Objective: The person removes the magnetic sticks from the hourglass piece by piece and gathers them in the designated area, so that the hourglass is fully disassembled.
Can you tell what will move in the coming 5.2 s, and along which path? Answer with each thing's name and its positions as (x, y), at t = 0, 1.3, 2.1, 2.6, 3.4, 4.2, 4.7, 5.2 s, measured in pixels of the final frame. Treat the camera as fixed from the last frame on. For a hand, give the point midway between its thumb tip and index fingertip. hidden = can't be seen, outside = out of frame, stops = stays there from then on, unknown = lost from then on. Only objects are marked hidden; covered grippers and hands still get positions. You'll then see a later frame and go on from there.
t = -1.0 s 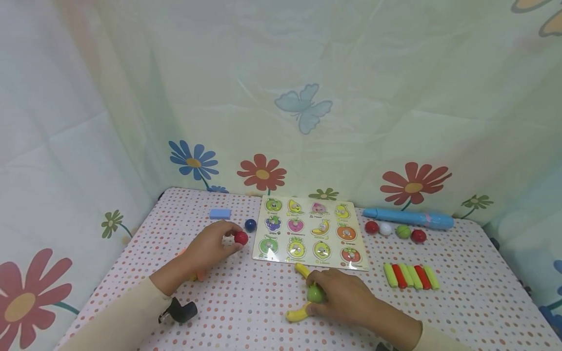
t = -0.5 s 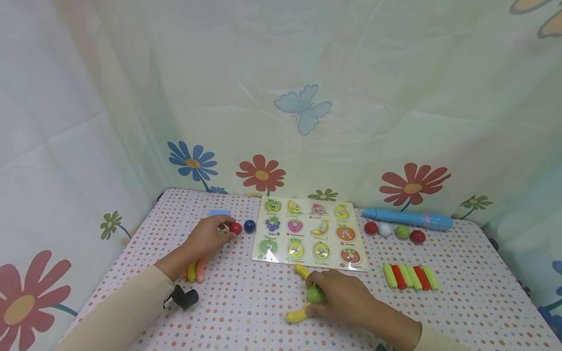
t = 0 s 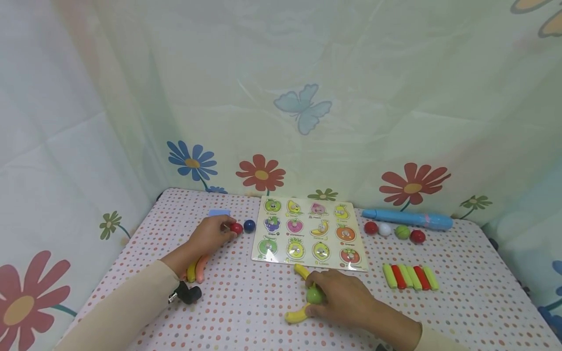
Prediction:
green magnetic ball: (315, 293) (313, 296) (301, 303) stops
yellow curved magnetic stick: (297, 316) (293, 312) (288, 303) (286, 302) (282, 299) (265, 288) (245, 274) (228, 269)
yellow curved magnetic stick: (304, 271) (305, 271) (320, 280) stops
left hand: (248, 229) (272, 260) (302, 306) (304, 310) (303, 300) (286, 288) (265, 274) (248, 270)

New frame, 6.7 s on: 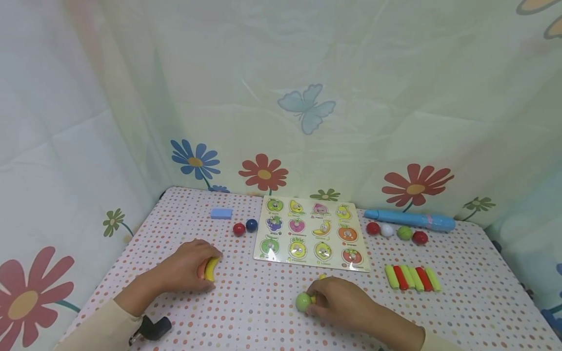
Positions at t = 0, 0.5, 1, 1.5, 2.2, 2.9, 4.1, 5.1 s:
green magnetic ball: hidden (303, 302) (303, 306) (306, 306) (314, 301) (303, 310) (312, 307) (312, 306)
yellow curved magnetic stick: hidden (319, 278) (307, 279) (295, 287) (307, 280) (292, 292) (291, 293) (230, 271)
left hand: (232, 272) (272, 291) (295, 299) (300, 290) (307, 289) (307, 294) (309, 294) (248, 272)

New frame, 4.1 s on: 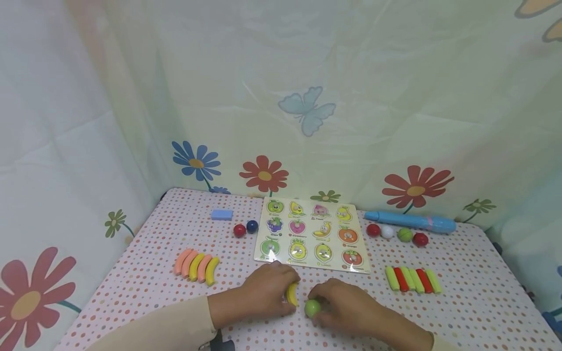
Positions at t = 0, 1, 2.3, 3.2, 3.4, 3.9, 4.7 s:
green magnetic ball: (312, 308) (312, 307) (308, 304) (309, 305) (306, 306) (277, 268) (227, 229)
yellow curved magnetic stick: (291, 294) (231, 272) (217, 272) stops
left hand: (309, 296) (249, 273) (296, 296) (326, 309) (322, 308) (291, 270) (241, 232)
right hand: (324, 314) (323, 313) (324, 308) (334, 308) stops

